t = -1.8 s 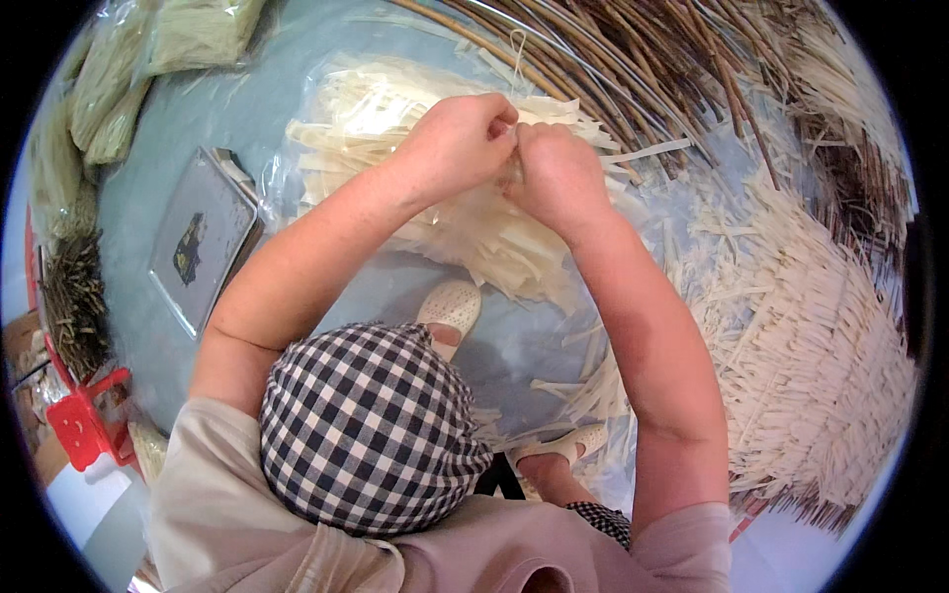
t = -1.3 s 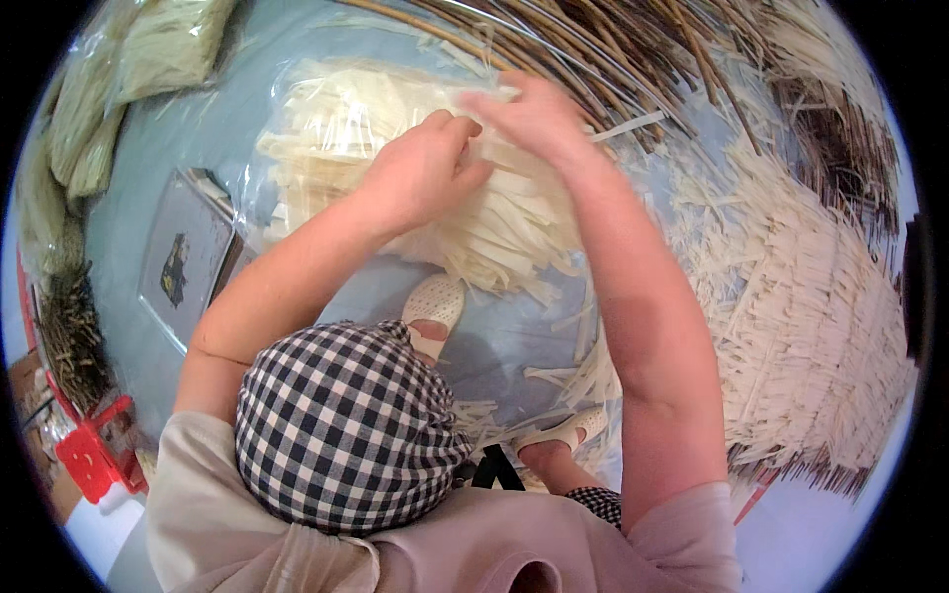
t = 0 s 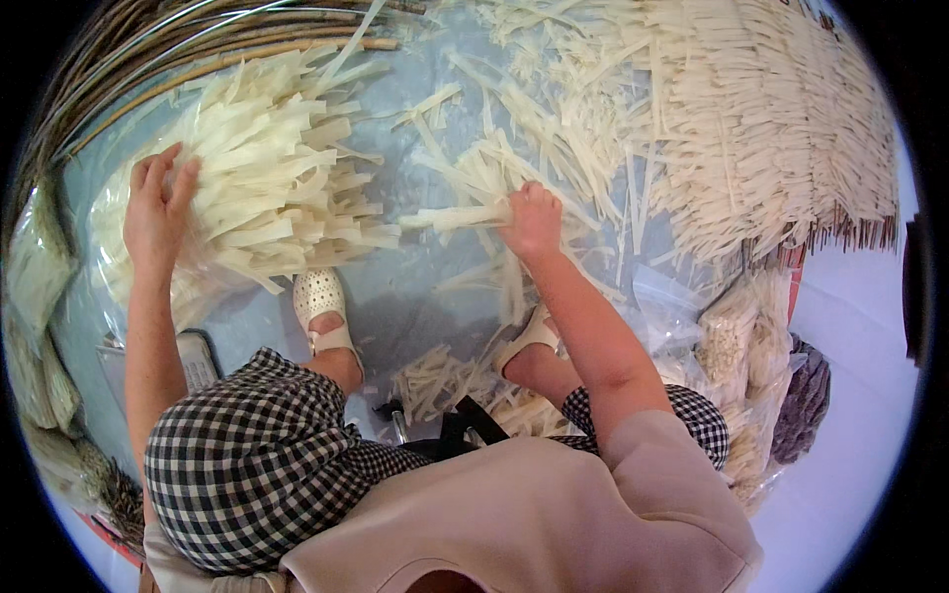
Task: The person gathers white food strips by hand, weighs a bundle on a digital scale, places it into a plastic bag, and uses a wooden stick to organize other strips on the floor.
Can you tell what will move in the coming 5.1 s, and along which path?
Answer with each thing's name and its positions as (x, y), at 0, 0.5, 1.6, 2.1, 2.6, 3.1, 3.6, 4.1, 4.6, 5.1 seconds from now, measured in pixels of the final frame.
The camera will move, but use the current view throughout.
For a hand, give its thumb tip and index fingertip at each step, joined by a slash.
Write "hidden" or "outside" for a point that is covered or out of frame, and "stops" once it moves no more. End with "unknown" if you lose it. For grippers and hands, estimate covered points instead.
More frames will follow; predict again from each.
clear plastic bag of white strips: (230, 178) (231, 186) (205, 162) stops
bunch of white strips: (512, 208) (535, 197) (760, 293) (638, 431) (606, 425) (663, 423) (757, 404) (625, 455) (577, 422) (584, 496)
left hand: (191, 165)/(178, 149) (194, 165)/(181, 147) (495, 470)/(444, 347) (680, 416)/(647, 291) (663, 307)/(642, 255) (728, 384)/(665, 257) (668, 224)/(506, 124) (703, 392)/(648, 255) (660, 283)/(636, 251) (636, 430)/(635, 371)
right hand: (501, 223)/(519, 176) (527, 220)/(567, 167) (734, 225)/(733, 175) (601, 360)/(624, 256) (714, 368)/(842, 262) (592, 346)/(670, 201) (749, 316)/(758, 197) (609, 388)/(582, 291) (725, 380)/(713, 166) (750, 277)/(732, 183)

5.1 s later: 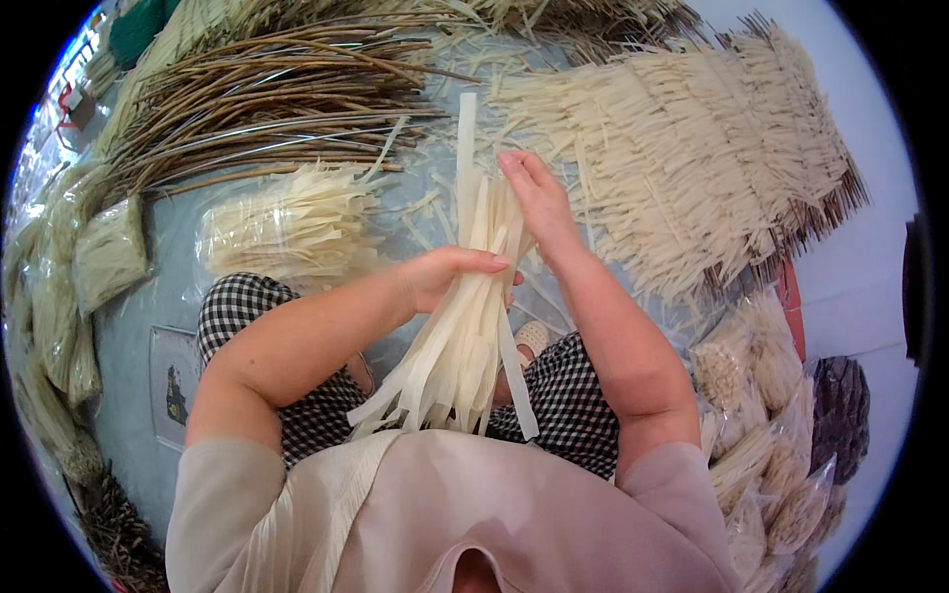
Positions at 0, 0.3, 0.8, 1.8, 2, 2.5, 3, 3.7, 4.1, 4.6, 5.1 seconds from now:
clear plastic bag of white strips: (285, 227) (285, 227) (285, 227) (285, 227) (285, 227) (285, 244) (277, 244) (280, 242) (274, 248) (265, 246) (273, 249)
bunch of white strips: (474, 296) (478, 297) (473, 308) (409, 126) (363, 123) (335, 163) (329, 199) (345, 189) (334, 220) (338, 212) (321, 211)
left hand: (501, 260)/(517, 263) (523, 289)/(528, 287) (510, 270)/(515, 275) (431, 97)/(428, 86) (362, 103)/(373, 82) (299, 220)/(286, 217) (256, 211)/(258, 211) (284, 229)/(275, 219) (281, 231)/(274, 221) (290, 225)/(285, 213) (289, 229)/(282, 217)
right hand: (503, 157)/(509, 145) (507, 112)/(500, 105) (479, 175)/(474, 165) (383, 170)/(392, 103) (345, 147)/(353, 81) (331, 181)/(328, 119) (353, 216)/(318, 185) (344, 189)/(314, 172) (333, 223)/(310, 198) (324, 224)/(304, 202) (356, 223)/(325, 191)

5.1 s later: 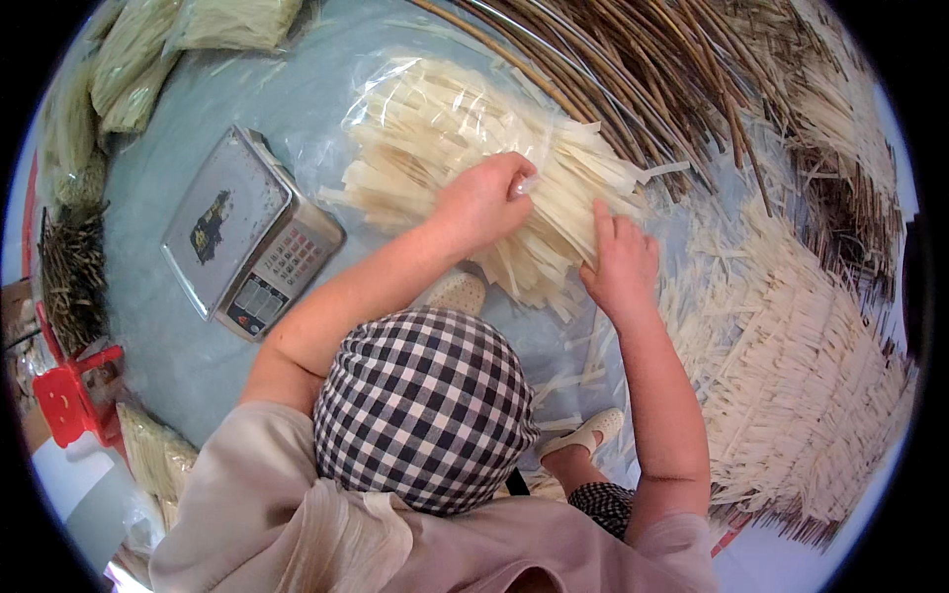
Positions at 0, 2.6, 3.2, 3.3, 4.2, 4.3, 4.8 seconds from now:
clear plastic bag of white strips: (467, 170) (492, 182) (492, 182) (479, 180) (430, 141) (386, 123) (221, 201)

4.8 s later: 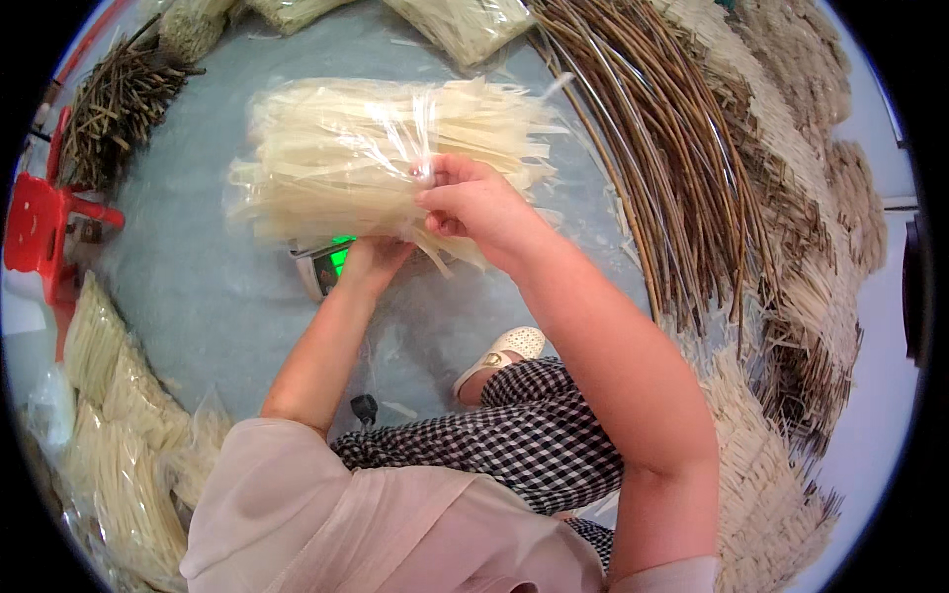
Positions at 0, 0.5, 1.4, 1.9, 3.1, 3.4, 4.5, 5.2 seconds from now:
clear plastic bag of white strips: (389, 160) (385, 127) stops
bunch of white strips: (637, 430) (637, 430) (637, 430) (637, 430) (602, 454) (619, 495) (631, 380) (572, 354)
left hand: (390, 214)/(404, 205) (485, 360)/(486, 349) (497, 354)/(495, 361) (668, 318)/(663, 300) (502, 434)/(508, 422) (526, 434)/(529, 423) (586, 383)/(581, 368) (589, 370)/(580, 362)
right hand: (421, 189)/(415, 176) (636, 329)/(629, 304) (698, 437)/(700, 421) (626, 518)/(620, 518) (602, 472)/(613, 468) (609, 500)/(617, 499) (626, 402)/(627, 395) (669, 454)/(670, 455)

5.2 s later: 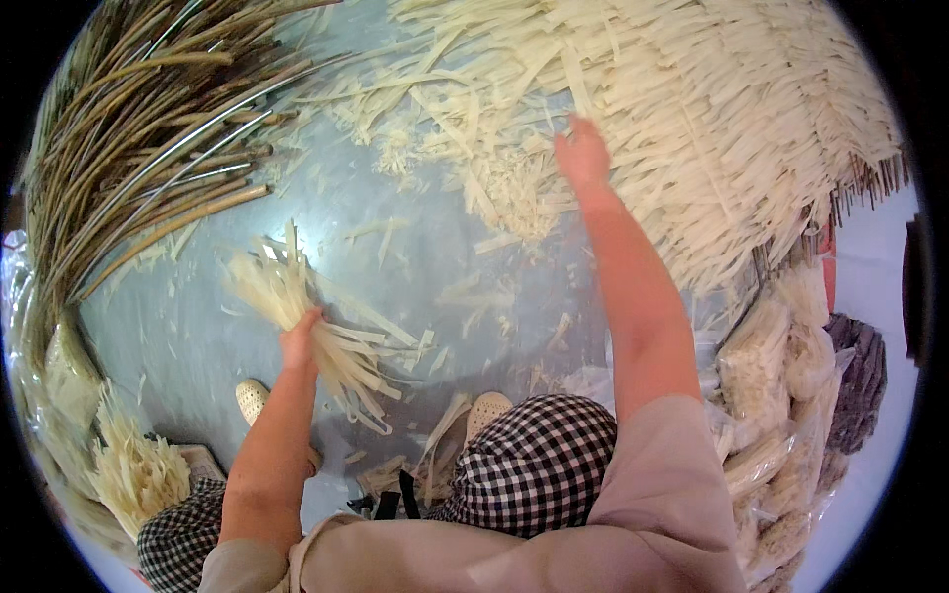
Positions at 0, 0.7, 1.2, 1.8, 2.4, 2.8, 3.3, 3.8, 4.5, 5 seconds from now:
bunch of white strips: (304, 319) (350, 305) (349, 403) (290, 468) (270, 433) (167, 410) (158, 393) (177, 403) (180, 407) (121, 468)
left hand: (316, 311)/(314, 309) (345, 284)/(351, 279) (320, 506)/(356, 451) outside/(240, 536) (195, 545)/(196, 501) (123, 559)/(115, 490) unknown
right hand: (553, 138)/(561, 131) (402, 355)/(394, 336) (161, 296)/(167, 207) (93, 509)/(109, 471) unknown

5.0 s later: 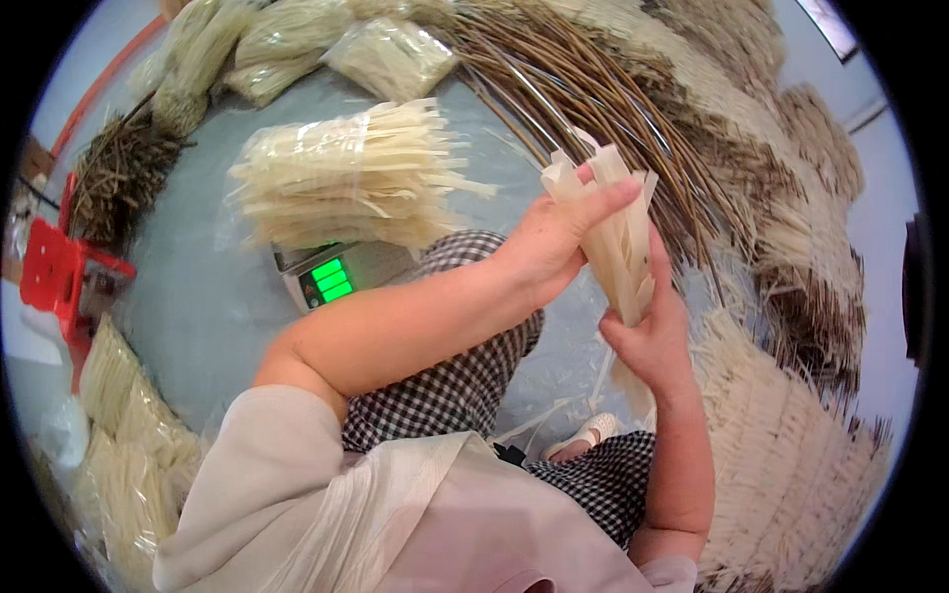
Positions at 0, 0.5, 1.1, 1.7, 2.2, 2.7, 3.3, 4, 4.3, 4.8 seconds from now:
clear plastic bag of white strips: (348, 175) (348, 175) (342, 187) (338, 187) (339, 190) (338, 188) (344, 194) (338, 192) (336, 193) (325, 193)
bunch of white strips: (623, 267) (489, 120) (404, 150) (436, 155) (416, 166) (435, 155) (435, 168) (398, 154) (403, 154) (391, 162)
left hand: (646, 180)/(625, 177) (411, 110)/(420, 104) (328, 128)/(329, 133) (360, 138)/(349, 141) (359, 142)/(350, 146) (362, 148)/(351, 147) (362, 166)/(359, 151) (364, 151)/(359, 148) (362, 150)/(359, 147) (349, 156)/(349, 142)
right hand: (613, 308)/(651, 218) (487, 145)/(485, 78) (422, 161)/(397, 125) (424, 161)/(376, 133) (411, 177)/(369, 142) (392, 169)/(373, 151) (395, 186)/(381, 165) (397, 170)/(389, 143) (421, 166)/(428, 132) (418, 169)/(427, 127)

